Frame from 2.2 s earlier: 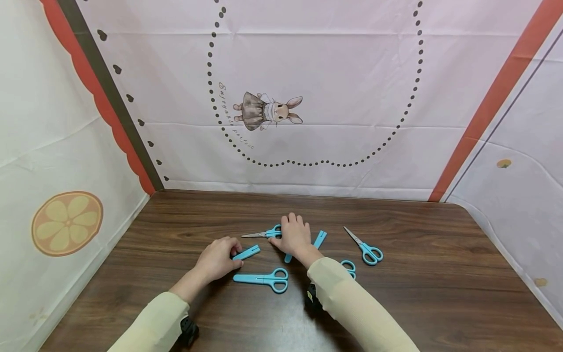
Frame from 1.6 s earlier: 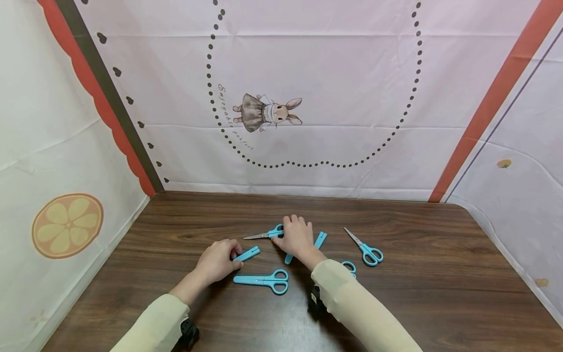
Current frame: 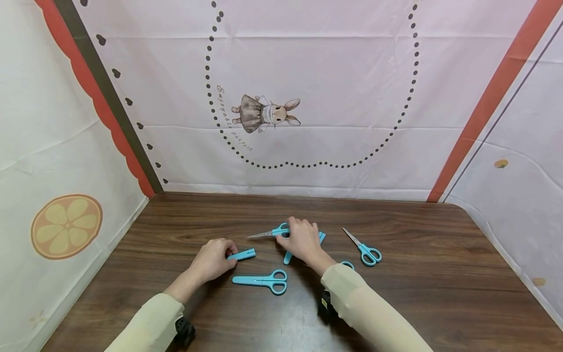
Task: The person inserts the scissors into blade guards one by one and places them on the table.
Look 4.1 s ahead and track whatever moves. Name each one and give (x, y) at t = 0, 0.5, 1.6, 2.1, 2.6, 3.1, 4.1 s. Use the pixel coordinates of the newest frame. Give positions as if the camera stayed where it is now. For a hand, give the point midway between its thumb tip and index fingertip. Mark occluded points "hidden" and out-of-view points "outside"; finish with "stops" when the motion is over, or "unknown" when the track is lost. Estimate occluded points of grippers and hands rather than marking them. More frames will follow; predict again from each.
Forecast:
blue-handled scissors: (273, 233) (273, 234) (280, 239) (282, 241) stops
blue blade guard: (241, 255) (240, 253) (240, 252) (242, 251) (243, 251) (247, 249) (257, 246)
left hand: (231, 259) (230, 257) (229, 256) (231, 256) (232, 256) (236, 255) (246, 251)
right hand: (278, 229) (278, 232) (287, 236) (289, 238) stops

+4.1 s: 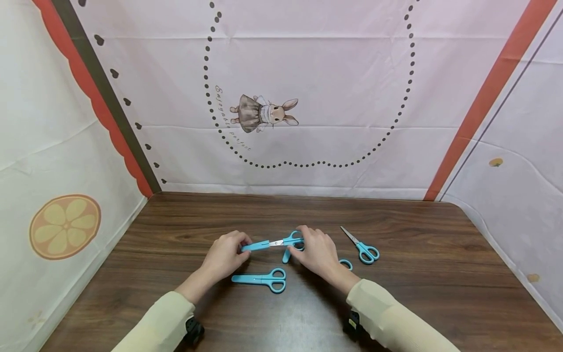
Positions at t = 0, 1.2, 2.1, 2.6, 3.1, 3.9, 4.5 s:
blue blade guard: (256, 245) (263, 245) (264, 245) (265, 246) (267, 244) (269, 244) (272, 244)
left hand: (245, 250) (253, 249) (255, 248) (256, 251) (257, 248) (260, 248) (262, 248)

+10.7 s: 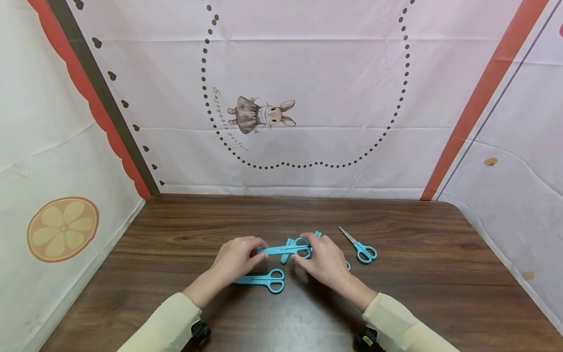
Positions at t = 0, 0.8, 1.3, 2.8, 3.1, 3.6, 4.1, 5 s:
blue-handled scissors: (289, 249) (275, 249) (270, 249) (261, 244) stops
blue blade guard: (274, 250) (259, 252) (255, 252) (246, 245) stops
left hand: (264, 255) (249, 257) (244, 257) (235, 249) (235, 248) stops
right hand: (293, 248) (279, 247) (273, 246) (265, 243) stops

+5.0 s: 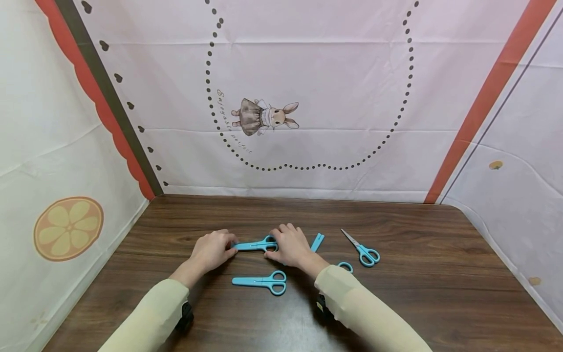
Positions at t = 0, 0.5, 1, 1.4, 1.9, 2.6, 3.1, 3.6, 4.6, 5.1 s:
left hand: (233, 249) (232, 249) (232, 250) (232, 250) (232, 250) (231, 250) (230, 247) (240, 248) (264, 253) (271, 250)
right hand: (264, 245) (264, 246) (264, 246) (263, 246) (262, 245) (265, 242) (271, 244) (276, 247) (293, 255) (308, 259)

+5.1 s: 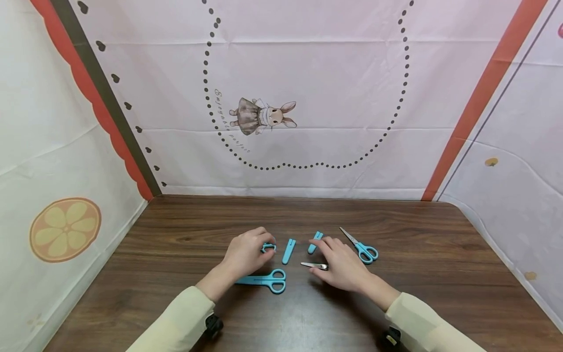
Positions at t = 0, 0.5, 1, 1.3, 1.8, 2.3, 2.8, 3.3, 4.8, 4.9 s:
left hand: (270, 249) (275, 252) (278, 254) (279, 255) (283, 257) (284, 257) (283, 262) (284, 261) (279, 258) (279, 256)
right hand: (306, 257) (318, 258) (327, 261) (331, 264) (336, 269) (336, 272) (336, 271) (338, 270) (336, 262) (336, 262)

